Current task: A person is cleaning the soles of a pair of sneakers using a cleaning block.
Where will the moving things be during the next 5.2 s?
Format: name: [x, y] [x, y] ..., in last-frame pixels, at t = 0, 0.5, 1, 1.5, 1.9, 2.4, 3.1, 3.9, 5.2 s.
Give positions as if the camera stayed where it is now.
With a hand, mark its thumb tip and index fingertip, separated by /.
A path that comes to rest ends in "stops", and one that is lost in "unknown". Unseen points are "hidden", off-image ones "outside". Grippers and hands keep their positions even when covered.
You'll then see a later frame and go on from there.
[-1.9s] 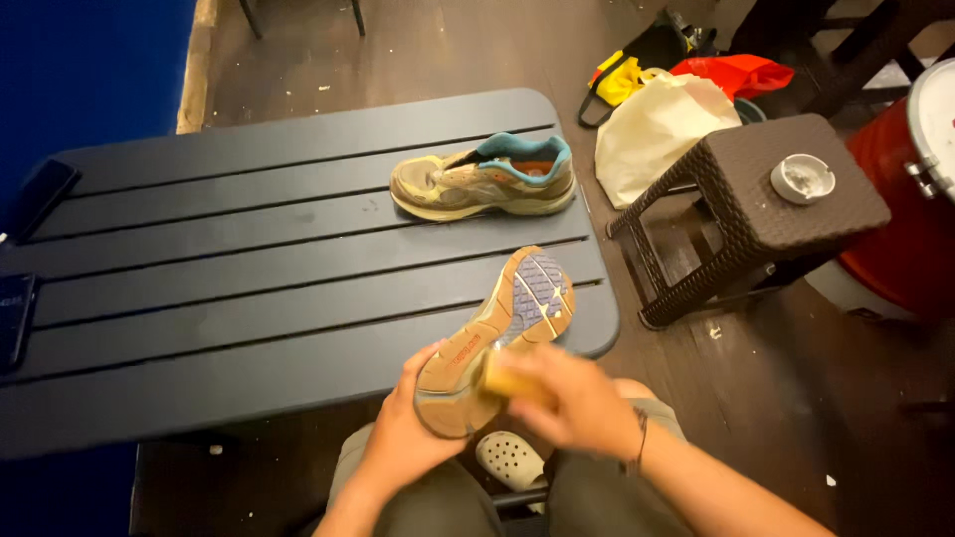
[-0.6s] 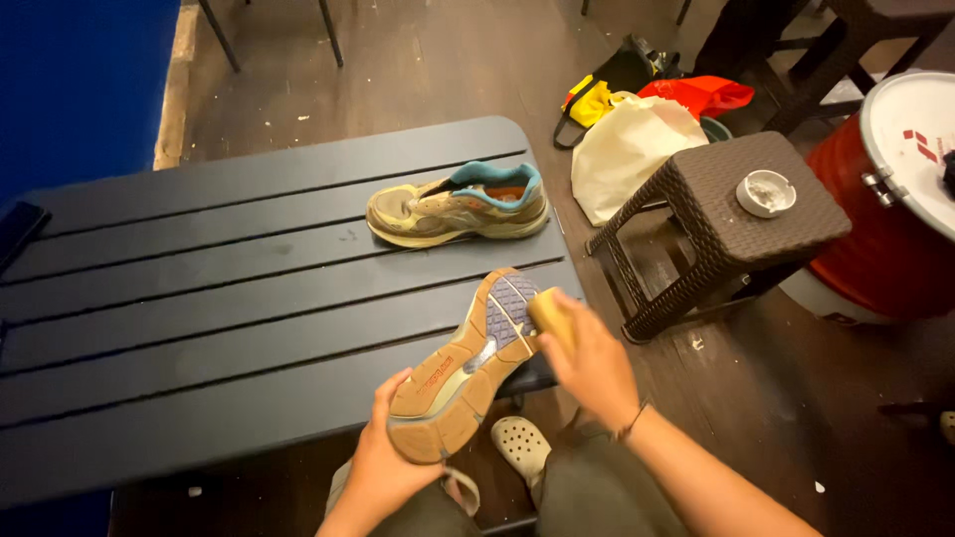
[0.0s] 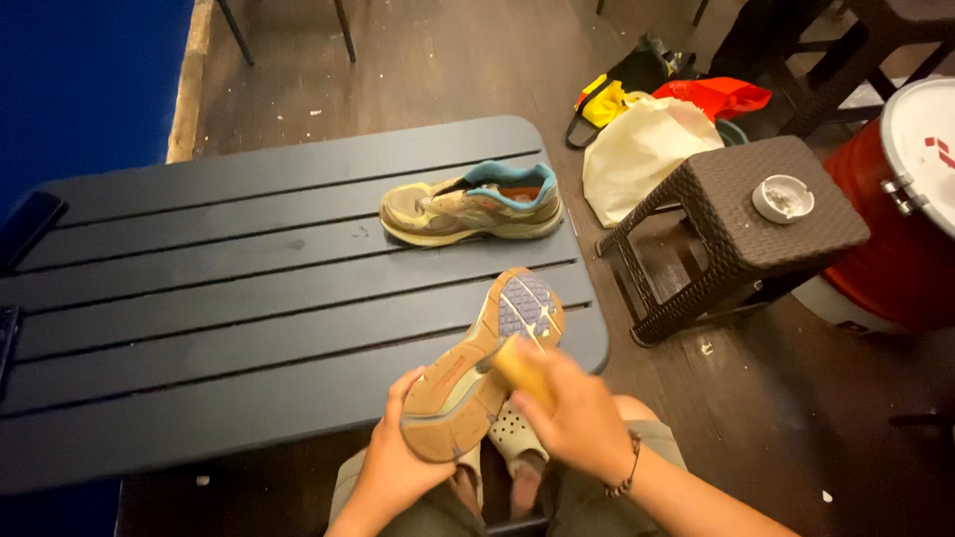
tan sneaker with brown and purple sole: [482, 367] [485, 364] [488, 368] [494, 363] [506, 364] [510, 363] [499, 378] [468, 412] [475, 390]
yellow wooden cleaning brush: [521, 370] [494, 416] [474, 475] [479, 434] [471, 437] [496, 395] [547, 327] [535, 343] [582, 312]
left hand: [456, 459]/[422, 371] [456, 460]/[427, 373] [466, 451]/[433, 379] [468, 466]/[435, 377] [489, 473]/[444, 387] [493, 476]/[460, 395] [488, 474]/[455, 387] [422, 493]/[422, 398] [395, 491]/[406, 381]
right hand: [516, 399]/[520, 344] [495, 449]/[486, 394] [478, 506]/[454, 465] [497, 456]/[469, 422] [486, 459]/[468, 436] [501, 421]/[490, 375] [550, 350]/[546, 305] [534, 368]/[537, 327] [579, 325]/[584, 295]

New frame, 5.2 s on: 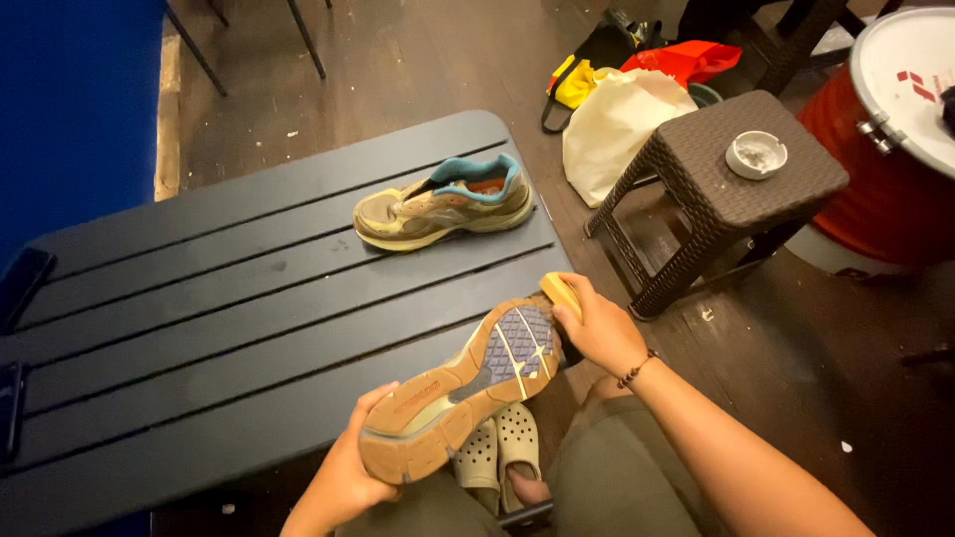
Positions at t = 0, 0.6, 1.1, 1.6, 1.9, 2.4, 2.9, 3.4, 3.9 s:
yellow wooden cleaning brush: [561, 297] [556, 298] [549, 298] [558, 296] [556, 298] [536, 316] [557, 297] [560, 301] [550, 300]
right hand: [558, 310]/[562, 279] [554, 310]/[556, 282] [549, 310]/[549, 274] [558, 310]/[556, 274] [558, 314]/[554, 279] [535, 334]/[535, 295] [558, 312]/[556, 278] [559, 314]/[560, 282] [549, 315]/[553, 278]

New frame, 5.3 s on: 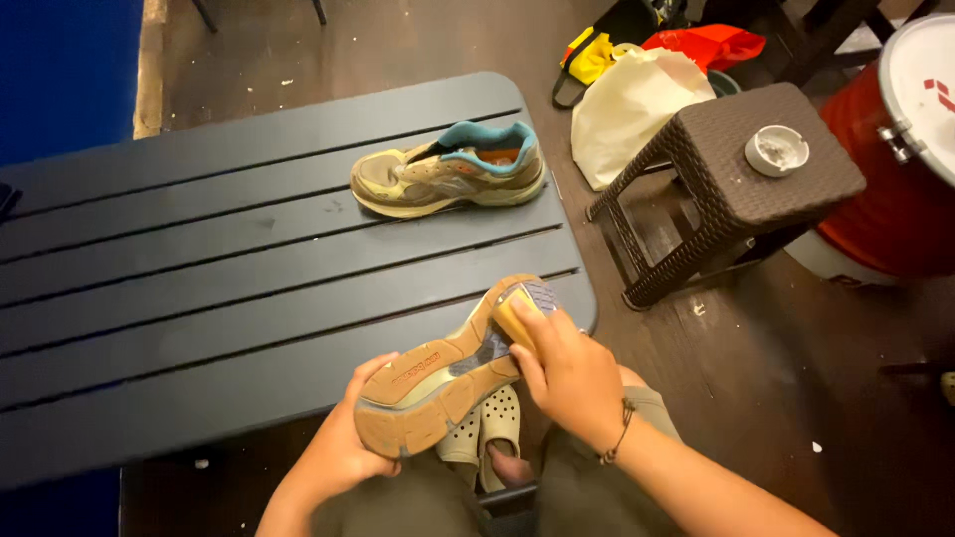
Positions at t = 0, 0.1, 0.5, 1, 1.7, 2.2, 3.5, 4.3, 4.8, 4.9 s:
yellow wooden cleaning brush: [516, 319] [533, 300] [542, 286] [510, 326] [532, 294] [512, 307] [557, 272] [555, 269] [569, 272] [562, 265]
right hand: [519, 349]/[517, 303] [533, 325]/[539, 279] [542, 304]/[546, 262] [509, 362]/[513, 319] [532, 319]/[536, 276] [519, 341]/[511, 298] [551, 290]/[558, 250] [556, 281]/[554, 242] [566, 284]/[569, 253] [560, 277]/[563, 242]

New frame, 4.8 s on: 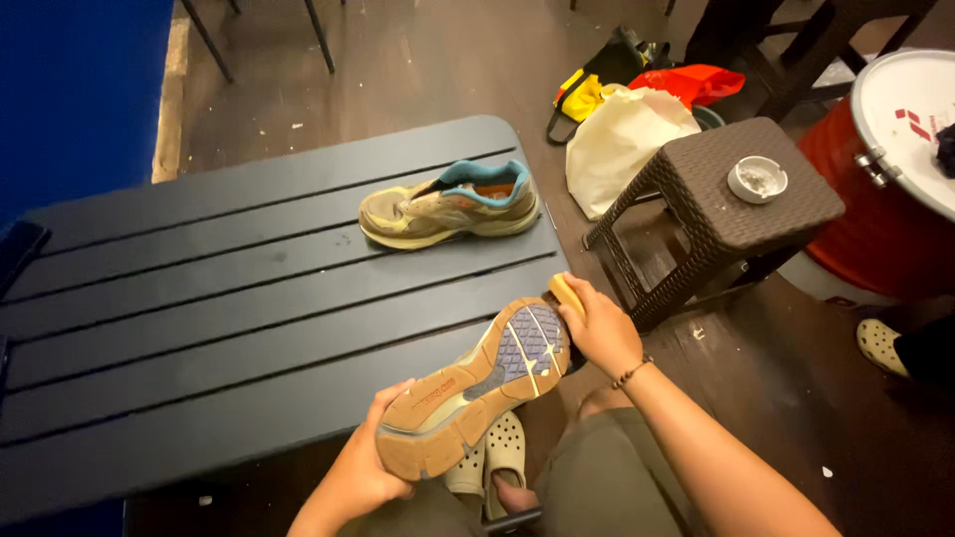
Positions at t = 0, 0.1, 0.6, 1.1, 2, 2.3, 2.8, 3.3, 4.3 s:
yellow wooden cleaning brush: [566, 297] [558, 290] [552, 301] [553, 299] [508, 343] [547, 312] [523, 339] [547, 321] [522, 338]
left hand: [407, 494]/[413, 383] [409, 491]/[413, 381] [409, 489]/[414, 380] [412, 490]/[412, 382] [407, 489]/[411, 381] [406, 489]/[413, 383] [405, 488]/[414, 382] [405, 489]/[415, 383] [422, 479]/[413, 384]
right hand: [563, 308]/[565, 278] [557, 301]/[558, 268] [552, 314]/[551, 277] [549, 317]/[553, 280] [515, 371]/[506, 327] [546, 329]/[547, 286] [525, 362]/[519, 316] [547, 337]/[548, 303] [528, 367]/[519, 315]

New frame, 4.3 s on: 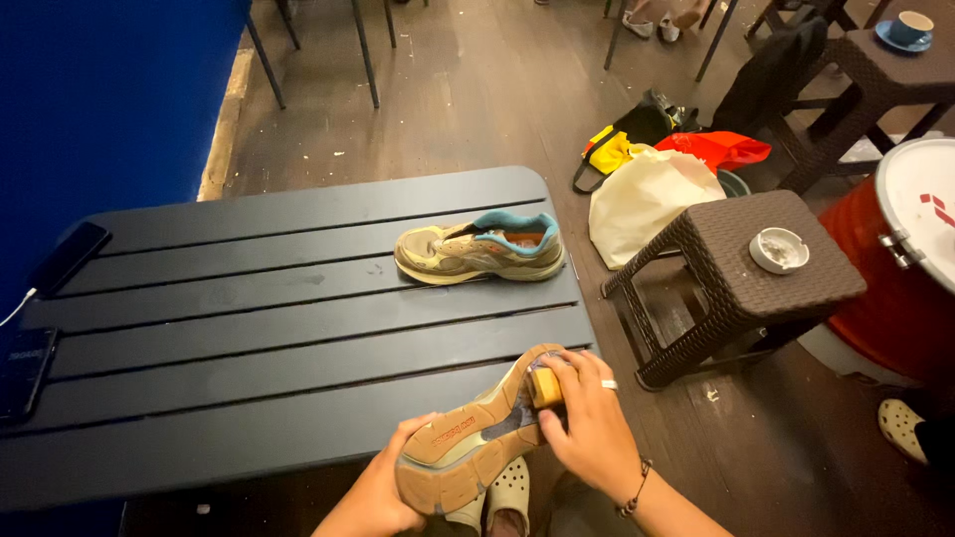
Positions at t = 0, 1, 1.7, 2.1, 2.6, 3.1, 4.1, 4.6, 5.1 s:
yellow wooden cleaning brush: [545, 385] [545, 395] [566, 368] [555, 385] [544, 393] [539, 404] [572, 356] [577, 349] [585, 346]
left hand: [435, 514]/[435, 418] [434, 518]/[436, 416] [429, 520]/[436, 415] [448, 516]/[438, 416] [457, 516]/[440, 418] [464, 526]/[437, 425] [432, 518]/[437, 415] [433, 516]/[437, 417] [448, 514]/[441, 417]
right hand: [548, 413]/[544, 362] [527, 420]/[527, 382] [547, 384]/[555, 351] [536, 412]/[539, 369] [525, 419]/[522, 383] [523, 433]/[519, 394] [557, 368]/[563, 337] [562, 361]/[572, 328] [573, 353]/[582, 324]

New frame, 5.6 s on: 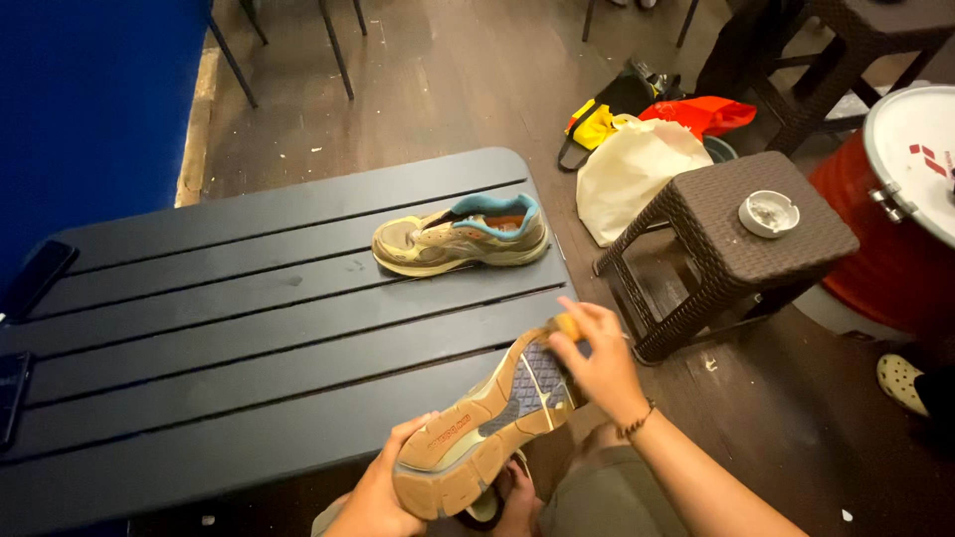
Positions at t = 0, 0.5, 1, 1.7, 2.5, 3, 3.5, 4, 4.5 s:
tan sneaker with brown and purple sole: [483, 425] [477, 425] [472, 425] [467, 398] [472, 398] [472, 397] [477, 404] [472, 418] [473, 426]
yellow wooden cleaning brush: [566, 327] [553, 355] [542, 390] [568, 356] [580, 337] [577, 334] [572, 334] [545, 356] [535, 378]
left hand: [437, 514]/[428, 417] [438, 514]/[428, 414] [431, 514]/[422, 413] [454, 476]/[389, 398] [449, 471]/[389, 396] [451, 475]/[389, 397] [459, 483]/[398, 402] [460, 492]/[410, 411] [466, 495]/[419, 413]
right hand: [554, 339]/[561, 299] [544, 370]/[537, 337] [525, 422]/[524, 381] [553, 367]/[562, 345] [569, 347]/[575, 321] [565, 342]/[572, 316] [559, 343]/[568, 316] [526, 379]/[527, 344] [512, 402]/[515, 367]

